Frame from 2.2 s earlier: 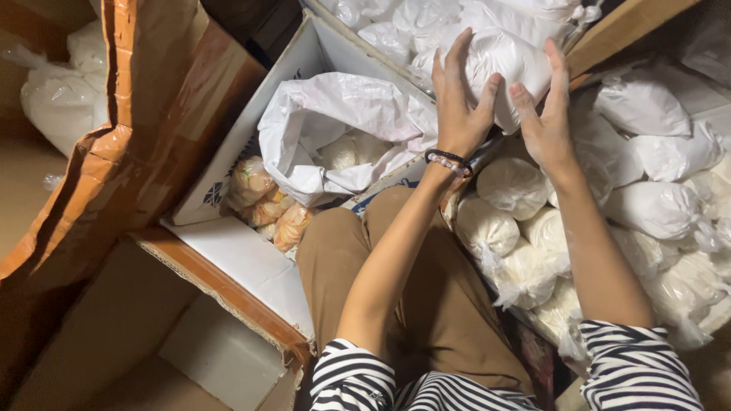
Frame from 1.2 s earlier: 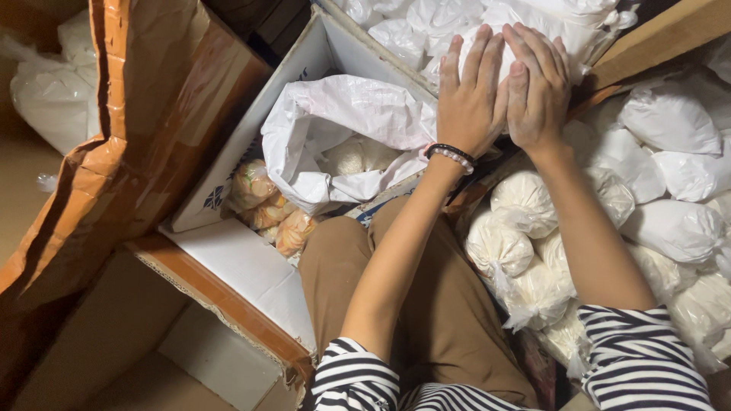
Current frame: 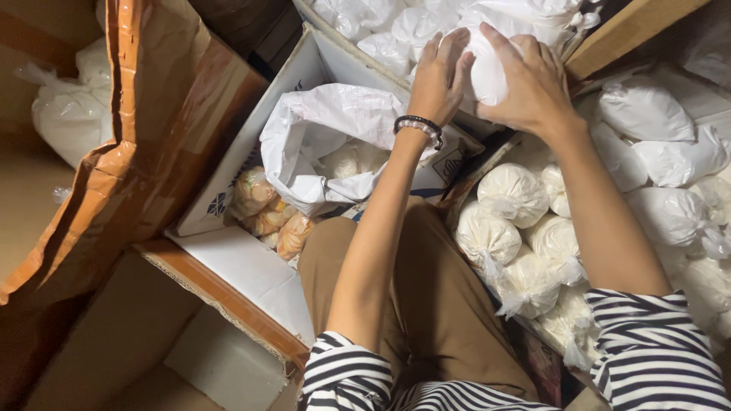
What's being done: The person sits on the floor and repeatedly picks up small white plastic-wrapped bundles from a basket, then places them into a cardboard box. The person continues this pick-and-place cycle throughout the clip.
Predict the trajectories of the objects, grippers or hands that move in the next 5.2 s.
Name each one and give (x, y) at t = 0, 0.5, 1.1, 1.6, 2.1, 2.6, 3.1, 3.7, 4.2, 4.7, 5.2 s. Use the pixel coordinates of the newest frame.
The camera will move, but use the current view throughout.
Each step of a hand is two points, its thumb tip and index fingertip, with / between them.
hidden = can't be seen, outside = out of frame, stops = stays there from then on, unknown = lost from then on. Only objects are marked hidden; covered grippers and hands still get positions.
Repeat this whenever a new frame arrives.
white plastic bag of powder: (487, 71) (482, 73) (485, 73) (483, 72) (482, 73) (465, 67) stops
white plastic bag of powder: (645, 111) (645, 111) (645, 111) (645, 111) (645, 111) (645, 111) (632, 109) (609, 109) (603, 118) (626, 124) (604, 134)
left hand: (470, 54)/(464, 28) (479, 45)/(476, 17) (472, 46)/(468, 22) (465, 45)/(461, 21) (460, 61)/(467, 16) (538, 123)/(551, 95) (554, 155)/(554, 126) (555, 156)/(553, 129) (551, 128)/(541, 123) (553, 121)/(541, 141) (565, 121)/(552, 118)
right hand: (484, 104)/(486, 23) (490, 51)/(485, 29) (484, 45)/(480, 29) (477, 46)/(476, 22) (489, 87)/(497, 37) (549, 135)/(557, 115) (571, 127)/(612, 96) (556, 119)/(605, 91) (567, 137)/(602, 110) (599, 127)/(650, 110) (615, 135)/(607, 116)

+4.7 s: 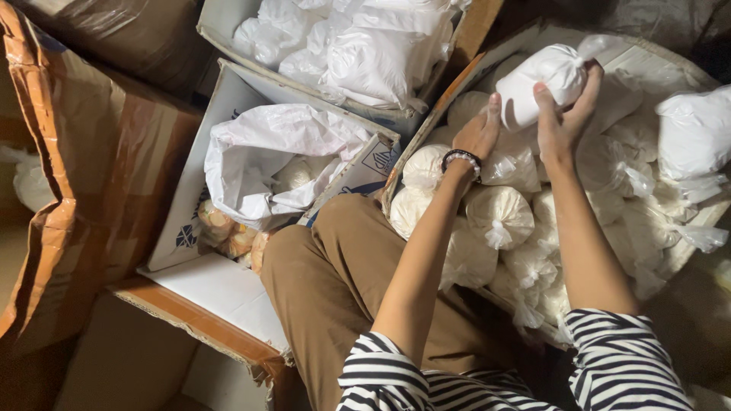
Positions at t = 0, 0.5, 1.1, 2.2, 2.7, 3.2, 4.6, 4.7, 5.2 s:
white plastic bag of powder: (540, 83) (520, 97) (516, 102) (511, 106) (512, 106) (500, 106) outside outside outside
left hand: (497, 92)/(498, 113) (503, 91)/(499, 89) (504, 94)/(495, 92) (479, 84)/(480, 87) (485, 95)/(470, 93) (480, 101)/(460, 93) (409, 8)/outside (409, 0)/outside (405, 14)/outside
right hand: (540, 88)/(585, 62) (555, 93)/(548, 76) (558, 88)/(547, 76) (561, 98)/(576, 110) (568, 97)/(582, 94) (547, 103)/(561, 106) (428, 38)/outside (423, 33)/outside (418, 26)/outside

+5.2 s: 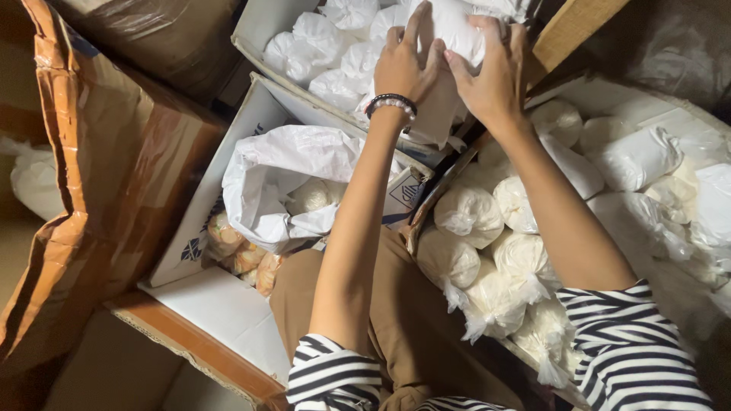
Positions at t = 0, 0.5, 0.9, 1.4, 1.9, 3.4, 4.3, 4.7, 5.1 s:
white plastic bag of powder: (455, 30) (451, 39) (448, 40) (444, 40) (447, 41) (460, 64) stops
white plastic bag of powder: (626, 220) (626, 220) (626, 220) (626, 220) (626, 220) (626, 220) (608, 213) stops
left hand: (437, 43)/(422, 2) (434, 41)/(429, 9) (442, 45)/(438, 9) (437, 46)/(436, 12) (434, 48)/(434, 13) (557, 171)/(546, 132) (554, 230)/(573, 194) (555, 235)/(562, 173) (576, 218)/(561, 161)
right hand: (451, 57)/(474, 22) (448, 69)/(459, 9) (452, 58)/(462, 5) (448, 38)/(450, 8) (447, 49)/(461, 9) (571, 185)/(576, 160) (581, 206)/(599, 196) (569, 192)/(588, 185) (558, 186)/(575, 173)

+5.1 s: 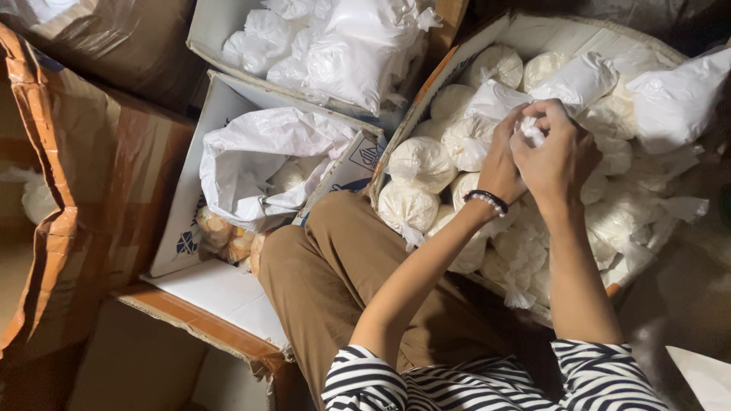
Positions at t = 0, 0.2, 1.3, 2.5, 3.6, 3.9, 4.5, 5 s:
white plastic bag of powder: (532, 132) (524, 127) (483, 103) (368, 15) outside outside outside outside
left hand: (545, 161)/(521, 108) (541, 147)/(519, 98) (447, 86)/(438, 90) (380, 21)/(355, 6) outside outside outside outside
right hand: (518, 131)/(531, 115) (512, 128)/(522, 109) (485, 119)/(514, 100) (408, 70)/outside (435, 6)/outside (429, 6)/outside outside (428, 14)/outside

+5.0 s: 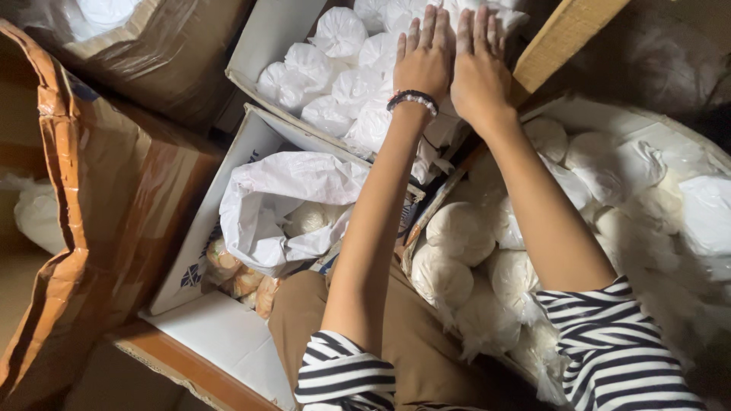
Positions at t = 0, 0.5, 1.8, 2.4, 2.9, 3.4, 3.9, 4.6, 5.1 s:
white plastic bag of powder: (455, 25) (460, 51) stops
white plastic bag of powder: (708, 215) (708, 215) (708, 215) (694, 185) (649, 193) (580, 197) (532, 195) (515, 216) (505, 257)
left hand: (444, 45)/(440, 5) (443, 86)/(446, 51) (539, 208)/(543, 185) (558, 233)/(559, 215) (565, 214)/(566, 203) (566, 180)/(548, 181) (508, 149)/(505, 149) (483, 181)/(487, 171) (470, 197)/(475, 193)
right hand: (466, 64)/(471, 10) (465, 100)/(464, 57) (561, 200)/(569, 182) (639, 193)/(714, 195) (598, 198)/(658, 188) (576, 195)/(591, 187) (513, 203)/(533, 182) (510, 212)/(530, 180) (494, 242)/(508, 197)

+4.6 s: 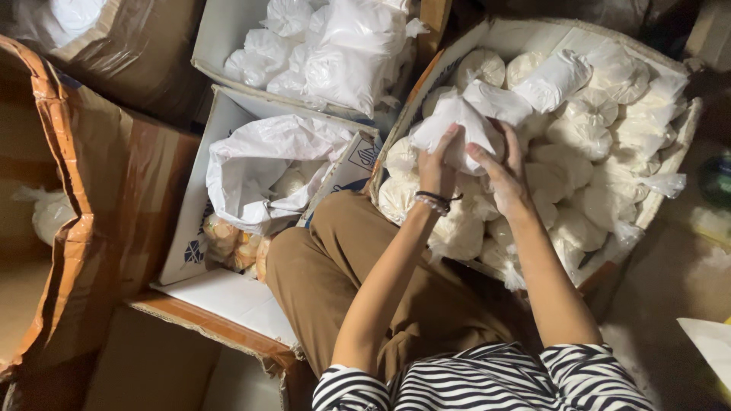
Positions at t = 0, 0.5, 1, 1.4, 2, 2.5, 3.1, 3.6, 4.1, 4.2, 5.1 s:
white plastic bag of powder: (459, 134) (455, 164) (453, 161) (456, 157) (461, 159) (460, 158) (462, 166) (459, 173) (459, 173) (458, 167) (381, 46)
left hand: (448, 130)/(453, 122) (437, 145)/(446, 144) (440, 146)/(443, 146) (441, 139)/(444, 138) (447, 139)/(448, 132) (446, 138)/(446, 130) (444, 151)/(444, 143) (443, 162)/(441, 151) (449, 164)/(446, 156) (454, 164)/(444, 150) (370, 65)/(356, 56)
right hand: (474, 149)/(491, 119) (465, 180)/(472, 137) (470, 154)/(472, 138) (475, 147)/(477, 133) (481, 144)/(481, 133) (483, 143)/(481, 131) (484, 153)/(483, 143) (483, 161)/(482, 153) (485, 158)/(483, 153) (487, 152)/(485, 147) (495, 21)/(492, 13)

